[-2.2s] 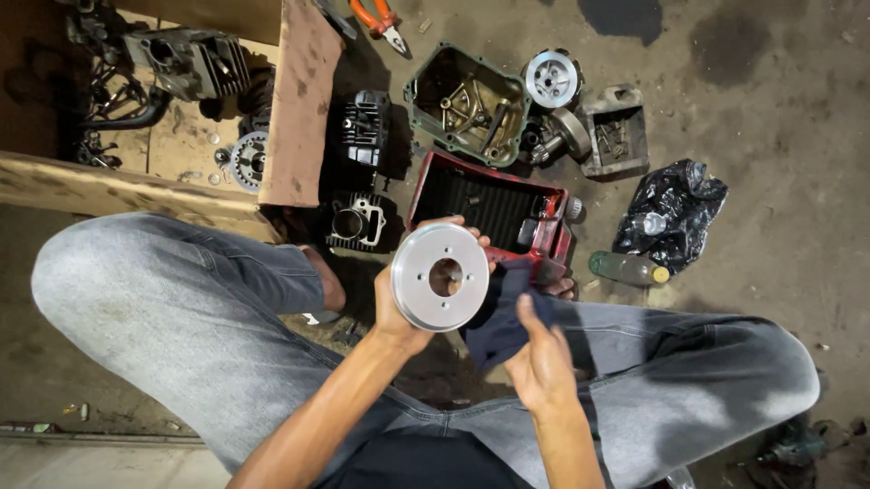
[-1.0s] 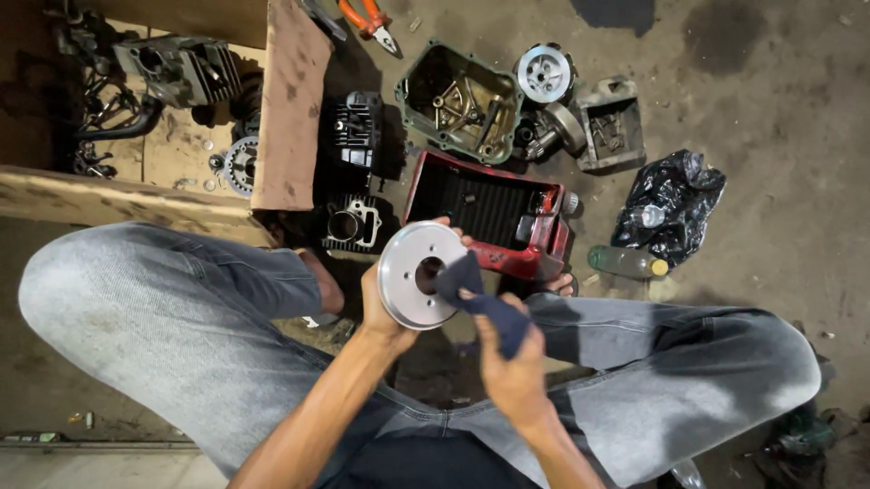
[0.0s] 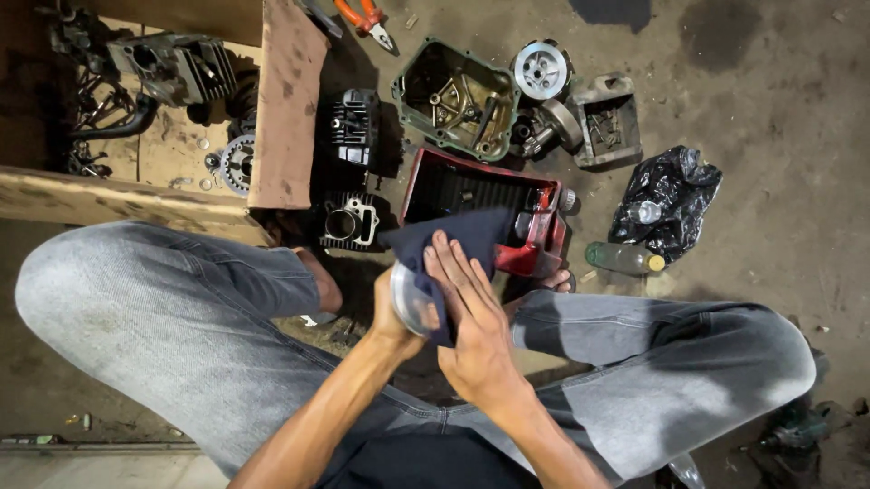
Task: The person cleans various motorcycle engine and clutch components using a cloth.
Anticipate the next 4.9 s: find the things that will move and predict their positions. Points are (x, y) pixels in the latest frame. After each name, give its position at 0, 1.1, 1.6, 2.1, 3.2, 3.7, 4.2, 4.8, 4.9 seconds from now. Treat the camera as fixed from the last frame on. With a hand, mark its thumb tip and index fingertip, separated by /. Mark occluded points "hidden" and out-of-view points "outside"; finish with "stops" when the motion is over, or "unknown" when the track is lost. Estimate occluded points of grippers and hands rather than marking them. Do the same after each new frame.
silver round clutch pressure plate: (413, 299) (422, 303) (423, 298) hidden hidden (406, 272) (414, 271) (419, 275) (422, 283)
dark navy cleaning cloth: (446, 251) (442, 260) (455, 263) (452, 271) (435, 278) (453, 284) (491, 326) (519, 311) (486, 285)
left hand: (403, 258)/(434, 253) (418, 267)/(453, 258) (411, 263)/(445, 251) (402, 269)/(433, 266) (389, 265)/(436, 257) (397, 246)/(430, 231) (391, 239)/(423, 213) (396, 238)/(441, 212) (418, 249)/(448, 226)
right hand: (440, 306)/(438, 248) (446, 308)/(444, 250) (446, 306)/(446, 246) (419, 335)/(416, 277) (433, 360)/(413, 307) (447, 346)/(437, 297) (529, 323)/(512, 304) (516, 317)/(516, 293) (476, 309)/(481, 269)

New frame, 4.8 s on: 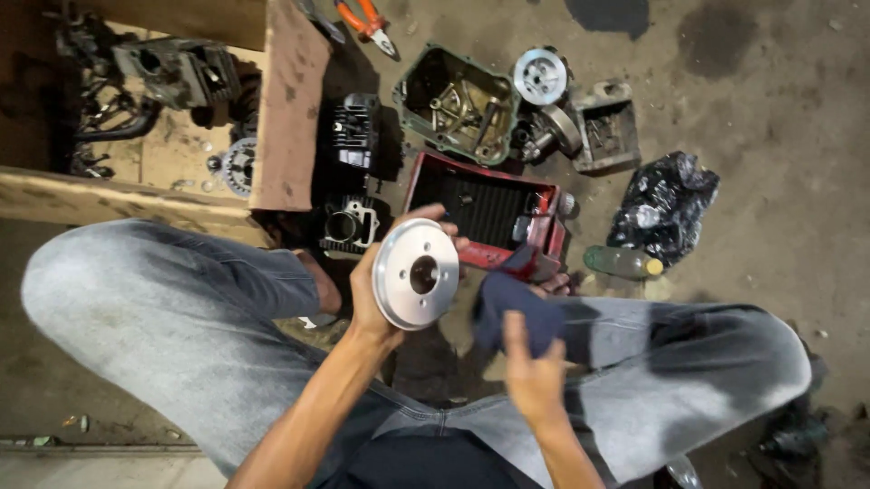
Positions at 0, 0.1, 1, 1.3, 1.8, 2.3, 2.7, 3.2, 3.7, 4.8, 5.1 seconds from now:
silver round clutch pressure plate: (416, 274) (419, 282) (417, 283) (442, 314) (441, 304) (442, 302) (432, 297) (432, 281) (430, 288) (415, 271) (430, 287)
dark navy cleaning cloth: (517, 310) (483, 284) (442, 326) (476, 317) (466, 370) (481, 307) (457, 328) (449, 340) (454, 328) (481, 343) (483, 341)
left hand: (393, 238)/(437, 211) (415, 248)/(445, 226) (406, 239)/(442, 239) (452, 281)/(477, 282) (434, 257)/(461, 263) (450, 265)/(475, 268) (427, 252)/(458, 259) (442, 250)/(462, 242) (424, 244)/(447, 248) (395, 234)/(430, 219) (411, 257)/(437, 230)
right hand: (513, 315)/(513, 292) (474, 308)/(478, 268) (439, 333)/(439, 315) (492, 331)/(454, 296) (460, 337)/(459, 335) (488, 322)/(479, 293) (451, 337)/(452, 324) (448, 313)/(444, 309) (451, 334)/(447, 317) (496, 349)/(500, 312) (487, 331)/(482, 301)

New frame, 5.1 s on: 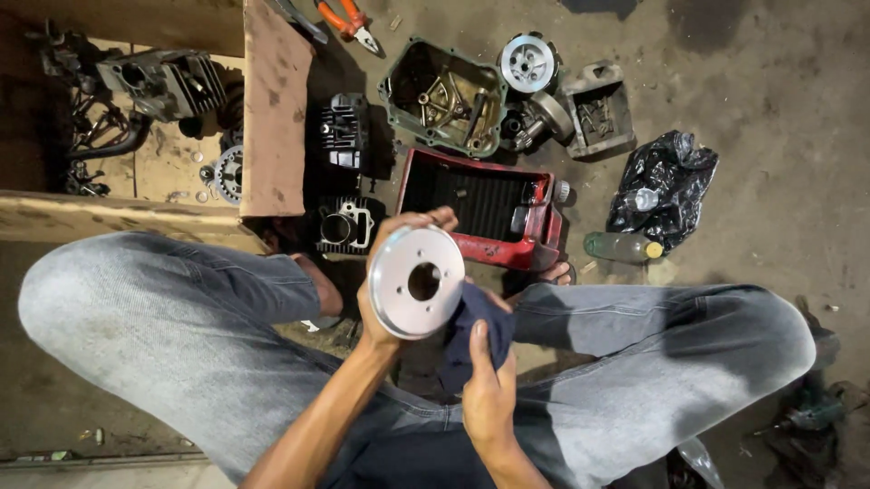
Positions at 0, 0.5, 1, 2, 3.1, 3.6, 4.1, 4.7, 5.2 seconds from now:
silver round clutch pressure plate: (417, 281) (431, 293) (434, 307) (419, 329) (434, 252) (432, 242) (448, 265) (444, 252) (460, 266)
dark navy cleaning cloth: (476, 333) (483, 279) (468, 272) (437, 257) (493, 257) (483, 291) (486, 252) (497, 282) (514, 275)
left hand: (397, 251)/(423, 223) (421, 252)/(444, 249) (423, 261)/(438, 240) (448, 288)/(450, 284) (432, 248)/(407, 229) (424, 241)/(398, 233) (465, 267)/(448, 243) (428, 250)/(415, 242) (461, 262)/(451, 258)
right hand: (479, 322)/(473, 292) (481, 275)/(475, 258) (458, 281)/(447, 255) (422, 300)/(410, 271) (476, 284)/(485, 255) (476, 300)/(479, 276) (481, 253)/(467, 229) (490, 286)/(488, 270) (536, 265)/(503, 230)

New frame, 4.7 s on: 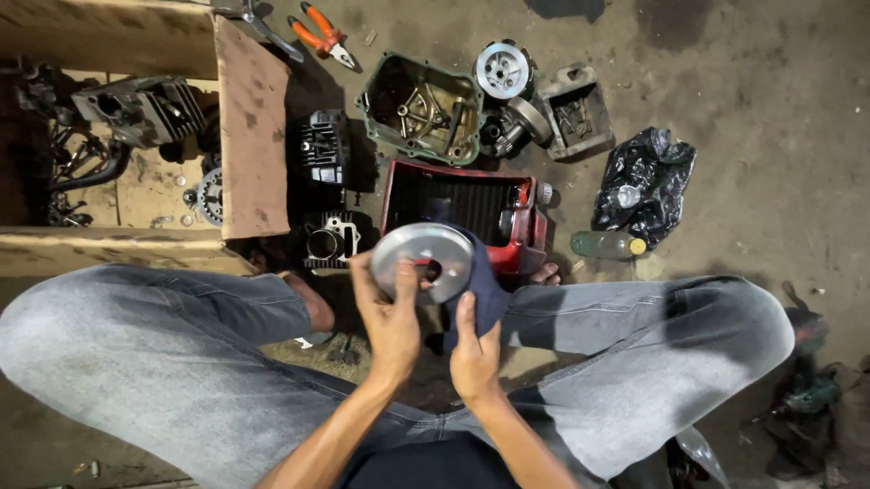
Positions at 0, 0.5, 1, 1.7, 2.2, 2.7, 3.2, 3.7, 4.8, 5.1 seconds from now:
silver round clutch pressure plate: (423, 264) (441, 276) (437, 267) (418, 273) (400, 283) (404, 291) (394, 283) (396, 281) (407, 282) (420, 291)
dark navy cleaning cloth: (481, 288) (493, 281) (482, 283) (466, 276) (455, 281) (527, 281) (453, 306) (472, 277) (496, 314) (478, 315)
left hand: (406, 263)/(394, 256) (441, 272)/(431, 269) (424, 265)/(416, 264) (409, 261)/(397, 257) (376, 259)/(417, 259) (355, 276)/(434, 223) (354, 270)/(413, 220) (350, 262)/(405, 211) (359, 250)/(420, 218) (384, 260)/(435, 227)
right hand: (474, 293)/(472, 277) (513, 270)/(479, 237) (489, 277)/(482, 259) (469, 280)/(463, 267) (440, 317)/(429, 297) (559, 288)/(561, 266) (461, 327)/(460, 318) (471, 325)/(453, 302) (536, 298)/(512, 280) (561, 313)/(474, 282)

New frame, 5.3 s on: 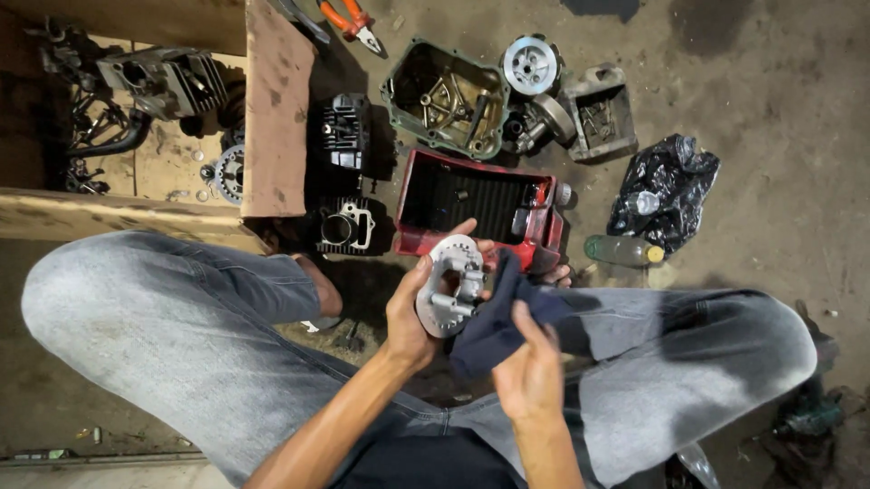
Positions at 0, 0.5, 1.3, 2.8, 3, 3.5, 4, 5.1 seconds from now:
silver round clutch pressure plate: (450, 285) (450, 273) (462, 291) (427, 272) (434, 275) (429, 273) (431, 272) (448, 273)
dark navy cleaning cloth: (503, 319) (464, 300) (538, 287) (473, 355) (478, 350) (487, 293) (518, 315) (456, 316)
left hand: (425, 257)/(470, 223) (430, 255)/(461, 222) (435, 243)/(492, 233) (394, 260)/(435, 210) (393, 264)/(439, 212) (391, 257)/(432, 212) (403, 269)/(428, 210) (432, 260)/(460, 231)
right hand: (519, 305)/(507, 280) (475, 329)/(458, 281) (565, 283)/(554, 257) (475, 334)/(464, 300) (473, 338)/(463, 302) (458, 337)/(464, 312) (500, 357)/(526, 319) (461, 321)/(460, 293)

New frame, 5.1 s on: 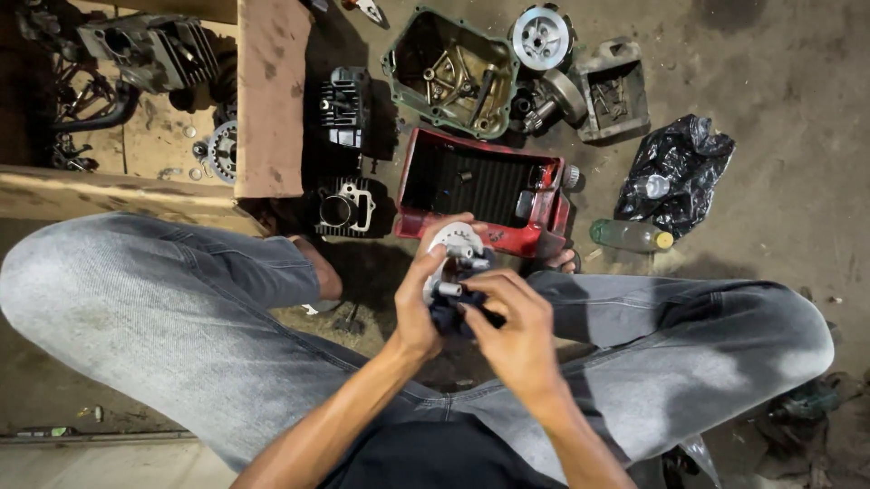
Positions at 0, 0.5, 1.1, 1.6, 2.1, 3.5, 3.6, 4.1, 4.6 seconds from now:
silver round clutch pressure plate: (453, 262) (445, 259) (430, 258) (456, 278) (436, 263) (452, 275) stops
dark navy cleaning cloth: (459, 306) (453, 302) (514, 282) (474, 306) (494, 311) (478, 276) (480, 266) (516, 272) (486, 271)
left hand: (436, 248)/(466, 218) (434, 251)/(453, 218) (394, 242)/(431, 194) (473, 309)/(458, 225) (401, 246)/(448, 198) (443, 256)/(480, 219) (453, 261)/(480, 223) (435, 245)/(482, 218) (437, 257)/(469, 257)
right hand: (464, 311)/(465, 282) (459, 303)/(467, 291) (524, 284)/(527, 270) (467, 295)/(472, 283) (496, 322)/(511, 297) (483, 285)/(490, 254) (483, 280)/(487, 260) (517, 270)/(526, 262) (499, 294)/(496, 271)

